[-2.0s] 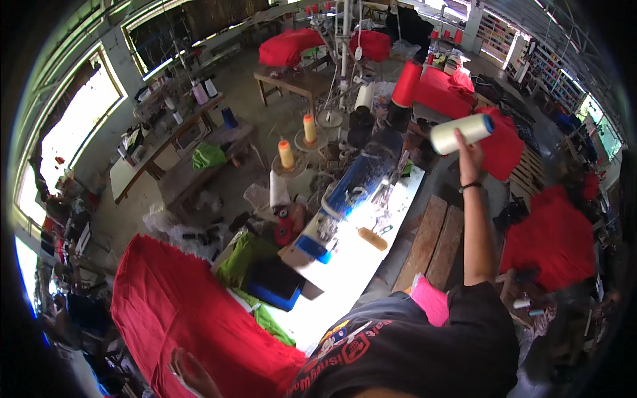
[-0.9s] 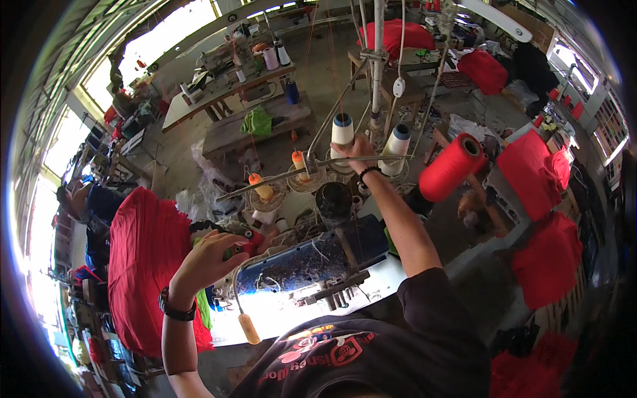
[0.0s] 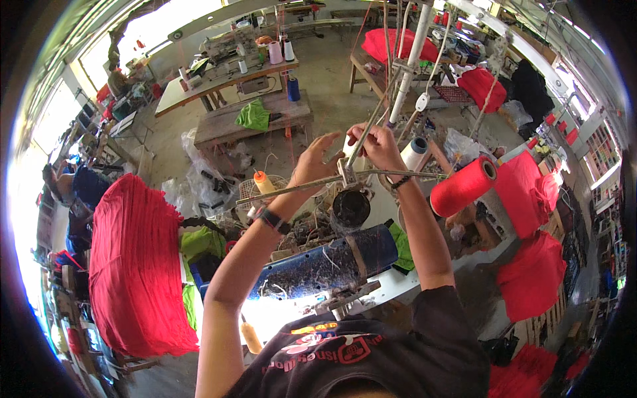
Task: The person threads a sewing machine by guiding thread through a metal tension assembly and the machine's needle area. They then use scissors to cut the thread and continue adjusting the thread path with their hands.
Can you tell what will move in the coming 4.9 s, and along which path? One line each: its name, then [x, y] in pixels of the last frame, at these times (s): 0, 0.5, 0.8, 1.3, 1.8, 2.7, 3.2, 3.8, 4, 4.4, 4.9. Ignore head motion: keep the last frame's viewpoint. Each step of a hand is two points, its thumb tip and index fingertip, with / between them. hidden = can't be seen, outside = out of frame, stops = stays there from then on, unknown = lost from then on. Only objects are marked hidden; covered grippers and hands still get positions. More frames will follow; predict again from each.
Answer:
left hand: [343, 160]/[340, 135] [338, 128]/[343, 127] [316, 123]/[323, 120] [312, 120]/[318, 116] [320, 116]/[327, 113] [327, 86]/[332, 83] [320, 78]/[327, 75] [336, 104]/[341, 101] [343, 131]/[348, 129] [340, 148]/[347, 146] [338, 139]/[343, 139]
right hand: [357, 132]/[354, 139] [352, 120]/[340, 122] [346, 146]/[345, 147] [351, 150]/[353, 147] [327, 102]/[329, 101] [403, 135]/[392, 143] [410, 135]/[398, 135] [392, 130]/[387, 127] [366, 138]/[363, 128] [349, 146]/[341, 139] [350, 127]/[351, 125]

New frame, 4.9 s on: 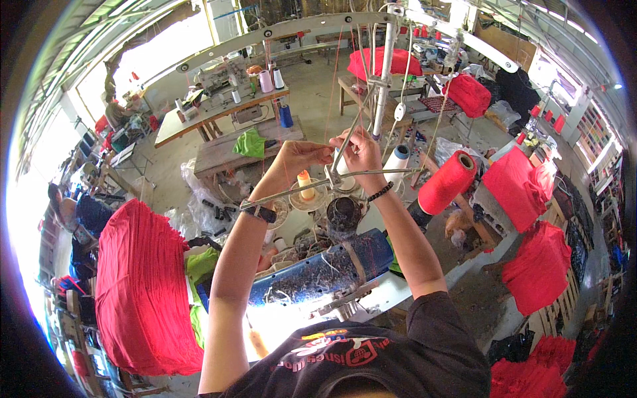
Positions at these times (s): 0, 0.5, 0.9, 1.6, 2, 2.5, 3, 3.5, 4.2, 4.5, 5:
left hand: [325, 153]/[331, 153] [323, 136]/[323, 132] [316, 136]/[316, 129] [305, 135]/[312, 130] [313, 133]/[311, 126] [312, 132]/[313, 125] [316, 135]/[318, 131] [321, 138]/[324, 132] [334, 147]/[338, 143] [337, 161]/[342, 153] [246, 260]/[255, 244]
right hand: [336, 141]/[336, 140] [330, 147]/[327, 153] [318, 130]/[312, 134] [315, 125]/[309, 127] [319, 127]/[312, 135] [325, 136]/[325, 128] [334, 129]/[336, 126] [332, 136]/[332, 130] [364, 128]/[358, 128] [374, 126]/[375, 133] [446, 227]/[435, 214]

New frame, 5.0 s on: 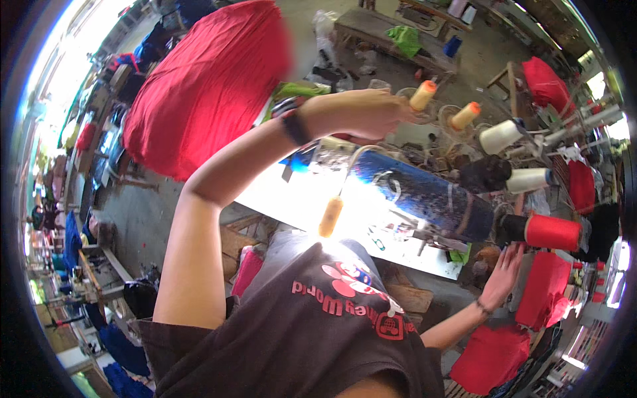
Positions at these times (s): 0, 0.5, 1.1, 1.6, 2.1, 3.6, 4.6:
left hand: [392, 128]/[411, 123] [231, 267]/[230, 262] [260, 278]/[259, 275] [262, 272]/[264, 266] [262, 224]/[263, 215] [270, 181]/[272, 179] [271, 188]/[274, 181]
right hand: [521, 263]/[521, 245] [344, 311]/[342, 311] [350, 288]/[349, 289] [355, 292]/[353, 292] [356, 285]/[358, 283] [449, 305]/[450, 291] [405, 295]/[415, 293]

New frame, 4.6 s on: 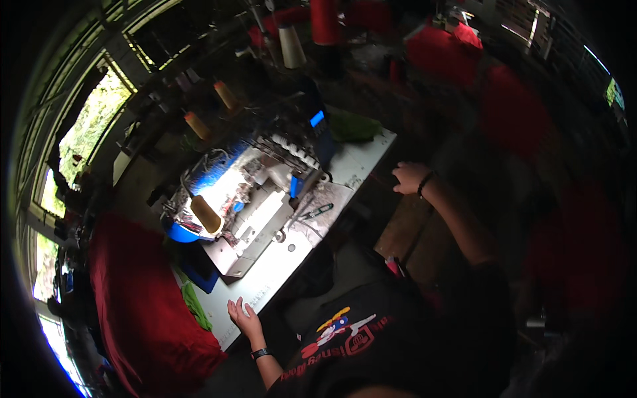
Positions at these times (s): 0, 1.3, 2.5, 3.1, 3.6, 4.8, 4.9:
left hand: [245, 307]/[240, 300] [370, 202]/[377, 197] [365, 194]/[371, 191] [360, 184]/[364, 179] [348, 186]/[351, 182] [363, 202]/[365, 198] [363, 204]/[365, 200]
right hand: [396, 189]/[397, 178] [392, 159]/[395, 158] [382, 119]/[376, 108] [377, 136]/[384, 113] [373, 133]/[373, 121] [354, 145]/[370, 120] [359, 141]/[376, 117]

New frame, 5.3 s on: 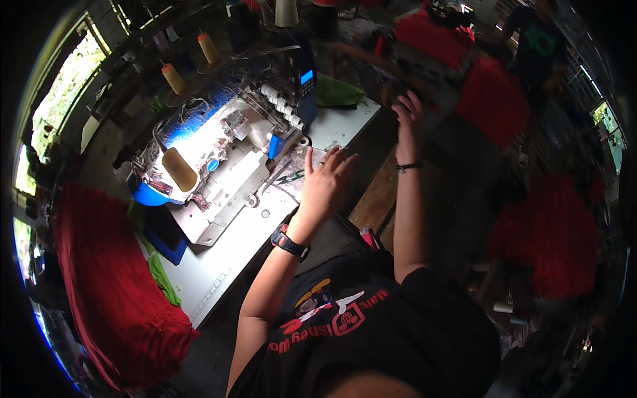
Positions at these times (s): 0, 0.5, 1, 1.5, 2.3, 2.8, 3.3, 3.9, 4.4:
white hinged sewing machine front cover: [237, 185] [237, 185] [253, 201] [266, 219] stops
left hand: [347, 177]/[355, 159] [308, 239]/[310, 225] [238, 272]/[236, 266] [212, 277]/[208, 272] [211, 283]/[203, 277] stops
right hand: [395, 106]/[407, 91] [367, 138]/[368, 125] [283, 179]/[284, 177] [312, 160]/[309, 157] [302, 86]/[300, 85] [327, 91]/[324, 88] [314, 87]/[312, 86] [322, 97]/[319, 94] [287, 174]/[283, 172]

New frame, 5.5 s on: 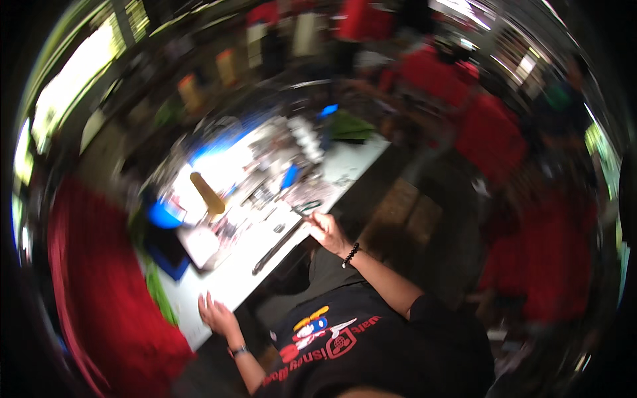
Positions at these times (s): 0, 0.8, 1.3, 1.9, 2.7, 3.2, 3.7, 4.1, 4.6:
thin metal tweezers: [299, 212] [259, 220] hidden hidden hidden hidden hidden hidden [253, 238]
red thread strands: hidden hidden hidden hidden hidden hidden [247, 250] [262, 264] [273, 288]
right hand: [308, 226]/[309, 227] [266, 210]/[251, 193] [255, 216]/[246, 211] [245, 215]/[233, 211] [243, 216]/[235, 212] [238, 211]/[238, 209] [261, 237]/[256, 235] [278, 266]/[276, 265] [244, 242]/[235, 247]

